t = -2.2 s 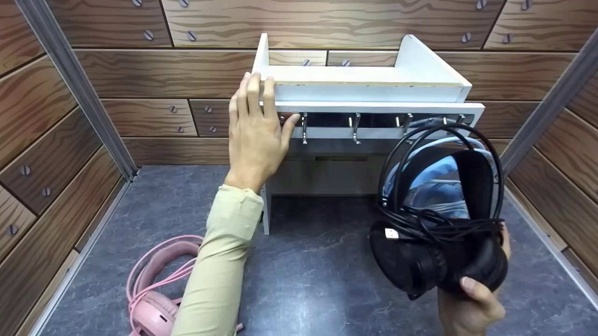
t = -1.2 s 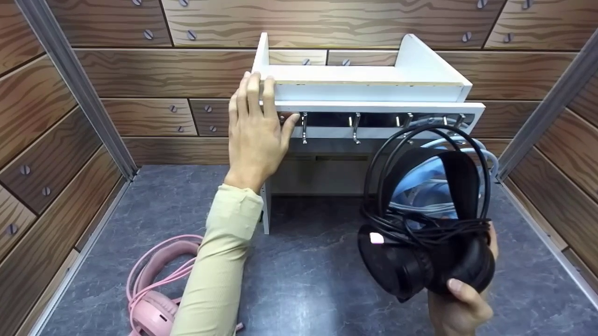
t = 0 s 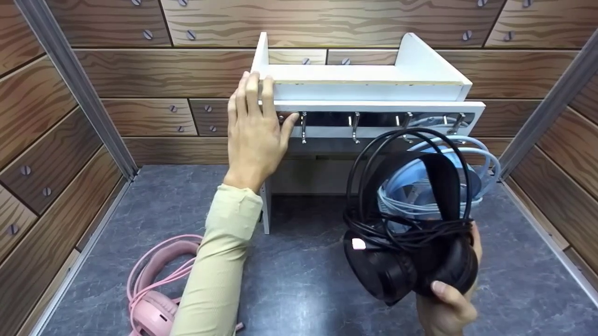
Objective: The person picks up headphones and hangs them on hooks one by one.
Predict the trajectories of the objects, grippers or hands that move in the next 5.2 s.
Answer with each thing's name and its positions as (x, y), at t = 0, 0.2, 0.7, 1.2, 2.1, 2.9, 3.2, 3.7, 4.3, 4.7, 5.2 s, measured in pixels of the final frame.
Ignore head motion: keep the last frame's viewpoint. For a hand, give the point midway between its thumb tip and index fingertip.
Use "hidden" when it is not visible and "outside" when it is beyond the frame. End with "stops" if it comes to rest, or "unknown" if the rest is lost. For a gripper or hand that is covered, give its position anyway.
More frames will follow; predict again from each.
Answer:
black headphones: (410, 230) (407, 229) (401, 233) (396, 233) (387, 233) (383, 232) (380, 230) (375, 229) (366, 226) (358, 221) (347, 213)
right hand: (455, 255) (453, 256) (448, 257) (444, 256) (437, 254) (432, 253) (430, 251) (424, 250) (416, 251) (399, 249) (377, 243)

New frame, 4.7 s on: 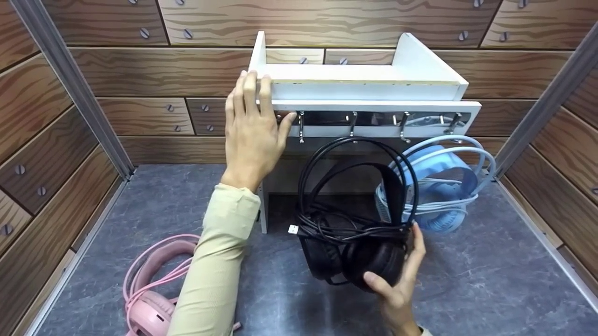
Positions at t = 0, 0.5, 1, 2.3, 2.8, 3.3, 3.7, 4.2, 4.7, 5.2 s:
black headphones: (356, 220) (344, 212) (334, 202) (341, 191) stops
right hand: (396, 248) (374, 241) (349, 231) (369, 224) (373, 226) (386, 234) (437, 167) (438, 77) (433, 71) (433, 74)

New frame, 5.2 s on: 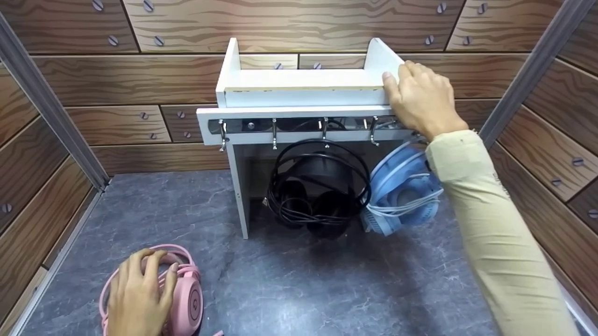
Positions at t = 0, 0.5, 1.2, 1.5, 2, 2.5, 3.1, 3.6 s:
left hand: (183, 262) (182, 264) (169, 273) (165, 272) (160, 278) (151, 282) (145, 289) (140, 294)

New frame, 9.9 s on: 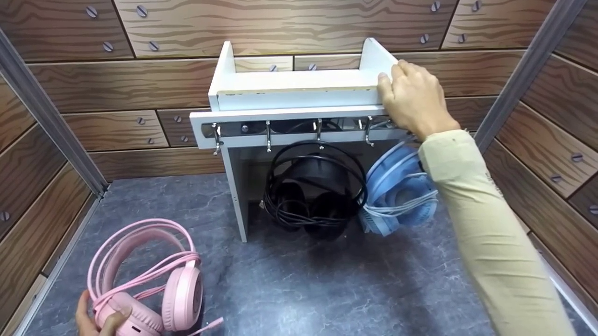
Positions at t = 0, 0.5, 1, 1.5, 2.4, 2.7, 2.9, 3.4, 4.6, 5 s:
pink headphones: (146, 279) (145, 279) (147, 274) (147, 274) (147, 269) (147, 268) (148, 267) (146, 266) (143, 262) (144, 260)
left hand: (121, 301) (119, 302) (123, 296) (123, 295) (124, 290) (124, 289) (127, 287) (129, 288) stops

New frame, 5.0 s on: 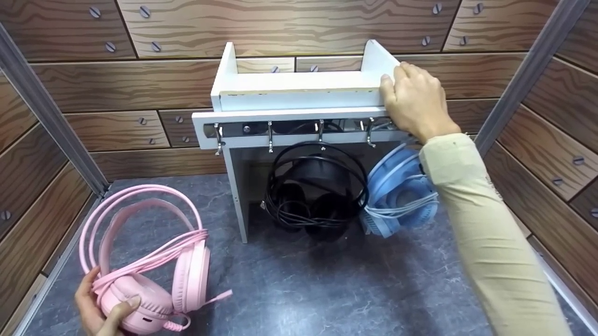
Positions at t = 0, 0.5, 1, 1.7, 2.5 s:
pink headphones: (145, 260) (146, 259) (149, 256) (153, 254) (156, 252)

